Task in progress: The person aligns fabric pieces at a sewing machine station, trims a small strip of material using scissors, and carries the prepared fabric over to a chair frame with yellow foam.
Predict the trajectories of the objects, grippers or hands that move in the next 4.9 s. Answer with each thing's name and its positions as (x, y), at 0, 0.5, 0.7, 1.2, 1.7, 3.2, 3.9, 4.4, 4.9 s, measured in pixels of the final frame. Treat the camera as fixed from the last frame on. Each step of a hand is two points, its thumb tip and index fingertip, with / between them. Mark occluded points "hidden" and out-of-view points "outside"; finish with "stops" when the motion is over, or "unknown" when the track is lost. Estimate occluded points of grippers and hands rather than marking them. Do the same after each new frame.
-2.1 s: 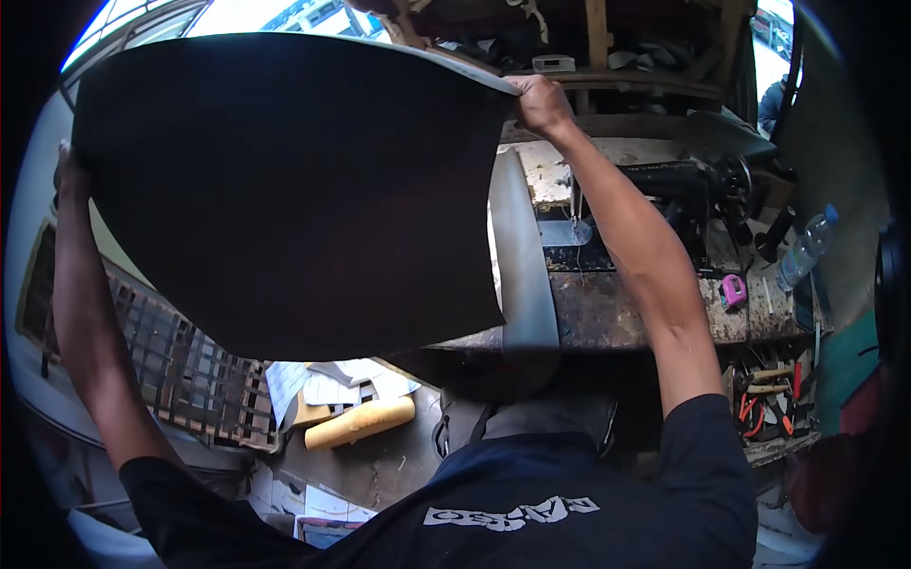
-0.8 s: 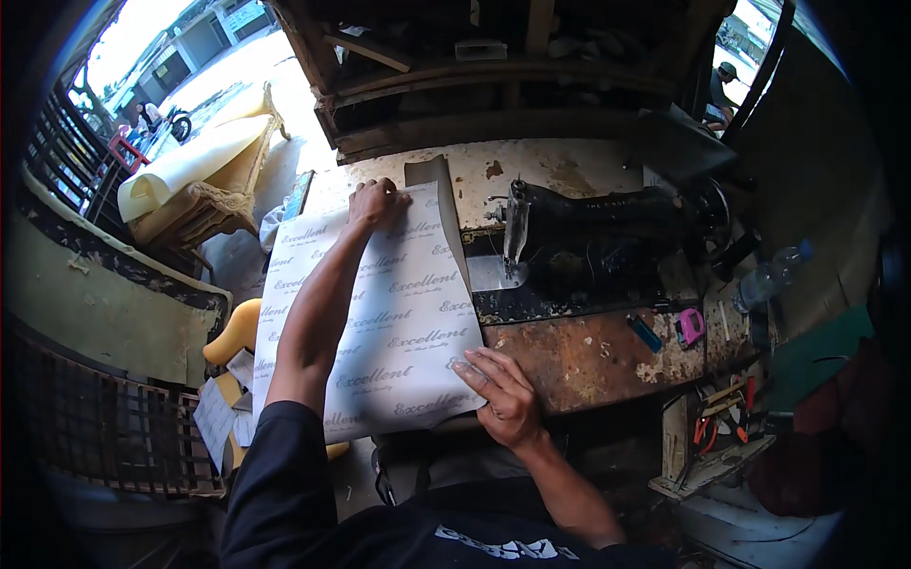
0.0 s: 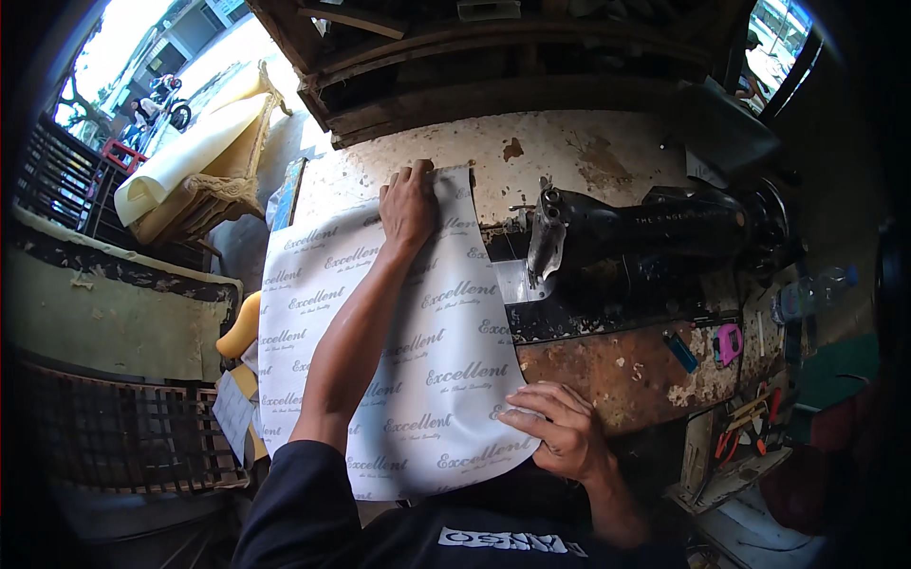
black vinyl sheet with white 'Excellent' printed backing: (391, 339) (388, 364) (387, 359) (383, 356) (369, 351) (386, 366) (379, 378) stops
long grey-brown vinyl strip: hidden hidden hidden hidden (451, 313) (521, 322) hidden hidden hidden
left hand: (423, 185)/(426, 165) (431, 235)/(448, 215) (431, 234)/(450, 215) (439, 235)/(456, 219) (372, 227)/(377, 204) (498, 250)/(484, 258) (463, 264)/(443, 269) (466, 257)/(446, 263) (462, 257)/(457, 242)
right hand: (535, 430)/(503, 410) (500, 459)/(467, 452) (493, 462)/(462, 452) (481, 456)/(454, 434) (473, 392)/(463, 351) (526, 415)/(490, 396) (520, 416)/(489, 402) stops

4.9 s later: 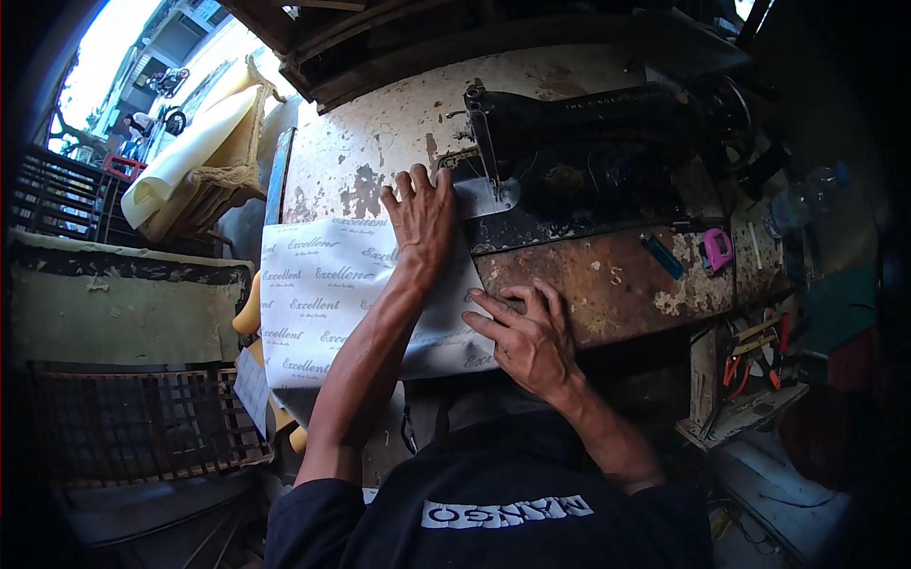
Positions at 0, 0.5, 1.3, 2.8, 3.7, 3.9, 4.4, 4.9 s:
black vinyl sheet with white 'Excellent' printed backing: (370, 299) (370, 298) (362, 304) (392, 302) stops
left hand: (440, 186)/(433, 174) (448, 216)/(448, 198) (458, 215)/(453, 195) (512, 233)/(502, 200) (513, 228)/(501, 193) (517, 234)/(508, 198) (514, 235)/(507, 199) (512, 234)/(500, 199)
right hand: (498, 333)/(472, 313) (505, 330)/(474, 308) (480, 343)/(454, 317) (553, 351)/(520, 333) (511, 211)/(520, 211) (520, 221)/(530, 217) (689, 46)/(701, 53) (743, 95)/(741, 101)

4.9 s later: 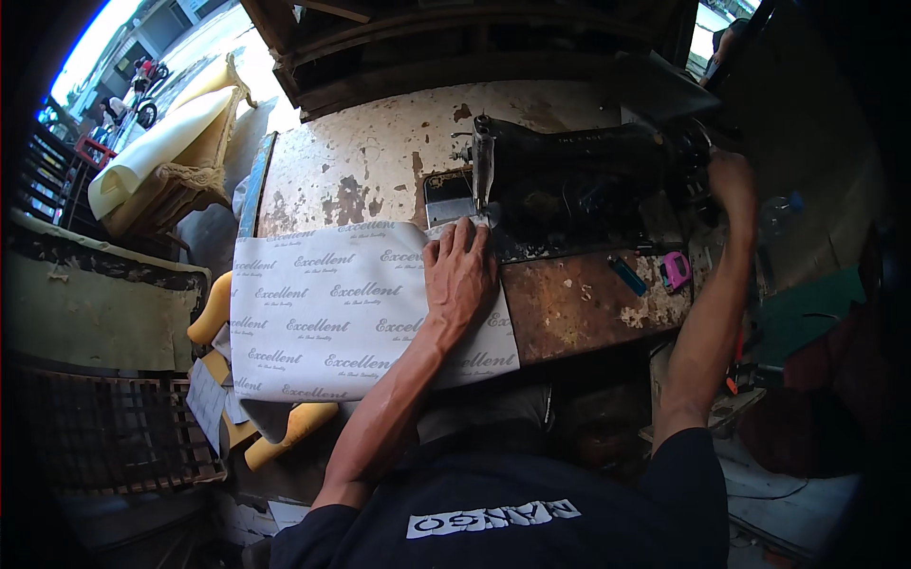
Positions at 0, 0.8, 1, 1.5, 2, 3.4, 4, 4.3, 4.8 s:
black vinyl sheet with white 'Excellent' printed backing: (370, 313) (361, 330) (368, 325) (361, 312) (350, 327) (379, 307) (368, 313) (371, 312) (383, 311)
left hand: (487, 254)/(478, 220) (473, 244)/(471, 214) (476, 230)/(474, 205) (471, 228)/(468, 203) (474, 233)/(473, 210) (483, 250)/(483, 216) (480, 244)/(480, 211) (479, 272)/(480, 237) (466, 403)/(461, 368)
right hand: (708, 137)/(706, 142) (511, 294)/(513, 285) (496, 336)/(504, 325) (483, 321)/(489, 317) (485, 322)/(487, 317) (480, 165)/(475, 132) (485, 148)/(486, 140) (509, 195)/(509, 195) (489, 386)/(510, 379)

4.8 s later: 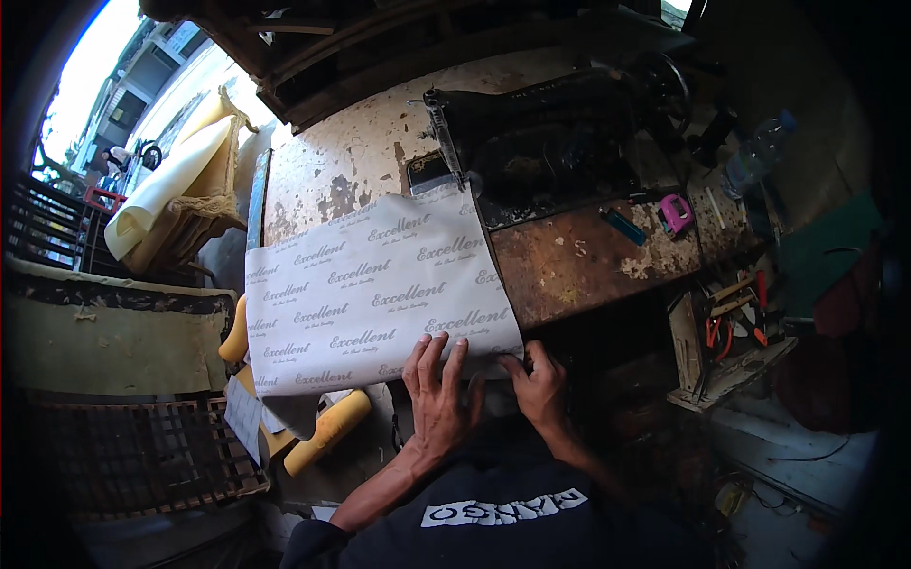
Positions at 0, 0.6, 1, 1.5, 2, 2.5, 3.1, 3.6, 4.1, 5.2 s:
black vinyl sheet with white 'Excellent' printed backing: (382, 296) (346, 304) (378, 274) (371, 283) (365, 291) (357, 290) (359, 275) (361, 280) (358, 288) (363, 276)
long grey-brown vinyl strip: hidden (471, 293) (522, 305) (466, 312) (464, 316) (463, 313) (463, 308) (484, 314) (495, 307) (470, 311)
left hand: (473, 378)/(460, 341) (398, 325)/(381, 290) (485, 321)/(449, 266) (459, 256)/(462, 213) (460, 252)/(471, 218) (457, 238)/(470, 213) (456, 230)/(464, 205) (474, 271)/(455, 223) (472, 282)/(469, 256) (474, 260)/(470, 230)
right hand: (498, 359)/(520, 350) (486, 252)/(477, 232) (495, 244)/(482, 231) (484, 266)/(480, 258) (489, 276)/(484, 262) (489, 267)/(481, 241) (487, 255)/(476, 233) (486, 217)/(469, 210) (511, 245)/(483, 221) (474, 323)/(483, 307)

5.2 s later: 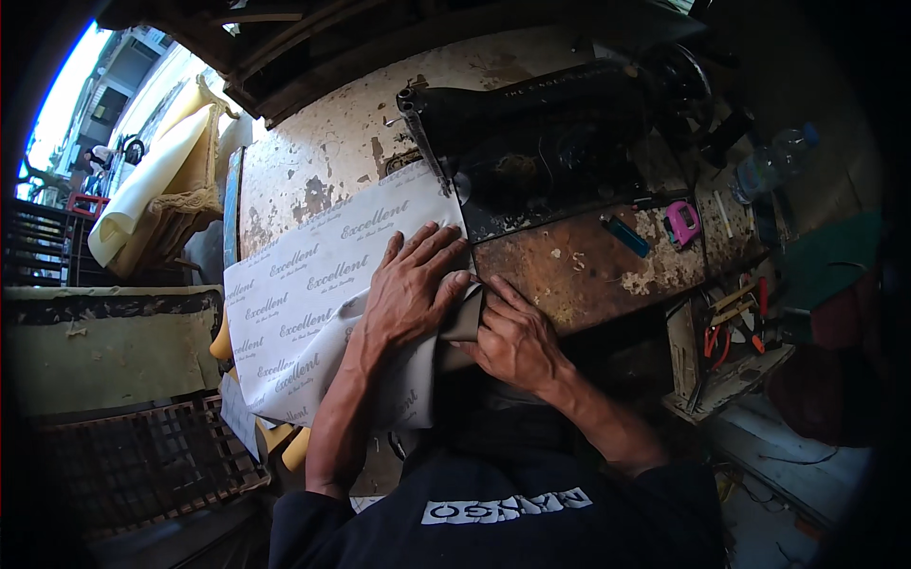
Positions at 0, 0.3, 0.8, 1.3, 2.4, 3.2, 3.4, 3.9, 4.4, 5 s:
black vinyl sheet with white 'Excellent' printed backing: (344, 292) (342, 289) (335, 279) (333, 270) (347, 277) (340, 268) (338, 263) (341, 260) (343, 264) (350, 267)
long grey-brown vinyl strip: (460, 324) (457, 327) (461, 320) (464, 321) hidden (464, 352) (465, 345) (470, 342) hidden hidden
left hand: (464, 271)/(459, 235) (460, 264)/(457, 229) (459, 236)/(455, 204) (453, 259)/(445, 225) (463, 286)/(471, 246) (457, 262)/(465, 227) (450, 250)/(461, 216) (445, 230)/(458, 202) (441, 274)/(445, 242) (448, 276)/(466, 229)
right hand: (465, 337)/(473, 319) (464, 328)/(476, 312) (462, 296)/(474, 278) (474, 282)/(475, 275) (473, 324)/(468, 300) (471, 301)/(464, 285) (469, 291)/(463, 273) (471, 272)/(460, 245) (477, 300)/(462, 270) (488, 312)/(478, 280)

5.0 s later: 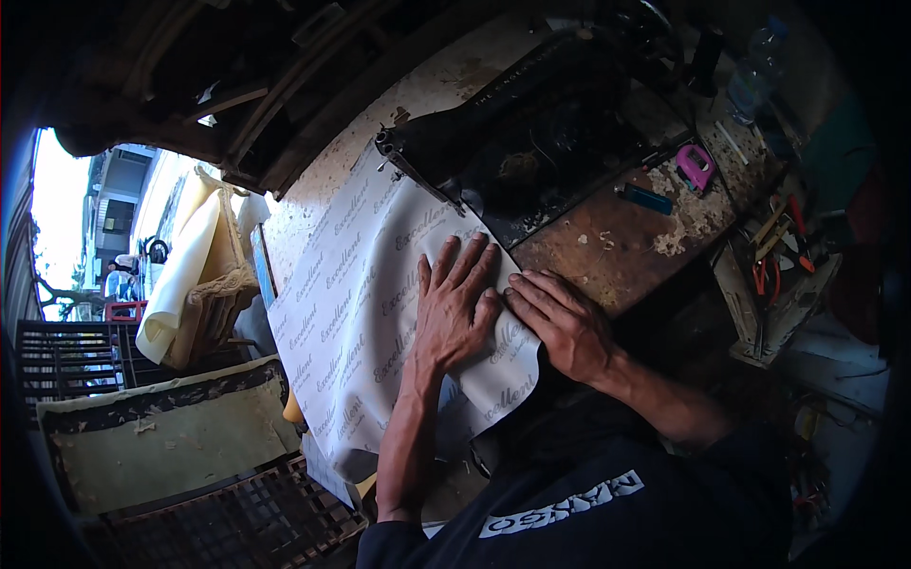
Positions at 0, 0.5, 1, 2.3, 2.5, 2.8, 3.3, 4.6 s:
black vinyl sheet with white 'Excellent' printed backing: (391, 310) (389, 306) (380, 303) (371, 299) (369, 299) (372, 297) (367, 295) (362, 290)
long grey-brown vinyl strip: hidden hidden (527, 354) (490, 364) (489, 364) (489, 367) (482, 360) (476, 354)
left hand: (487, 292)/(491, 242) (482, 290)/(489, 243) (463, 271)/(472, 226) (468, 297)/(480, 271) (469, 300)/(481, 266) (472, 302)/(482, 267) (460, 284)/(469, 247) (468, 273)/(475, 236)
right hand: (534, 317)/(516, 288) (530, 316)/(510, 287) (517, 294)/(491, 266) (507, 333)/(497, 303) (506, 332)/(497, 304) (505, 331)/(498, 304) (503, 328)/(493, 300) (499, 326)/(495, 300)

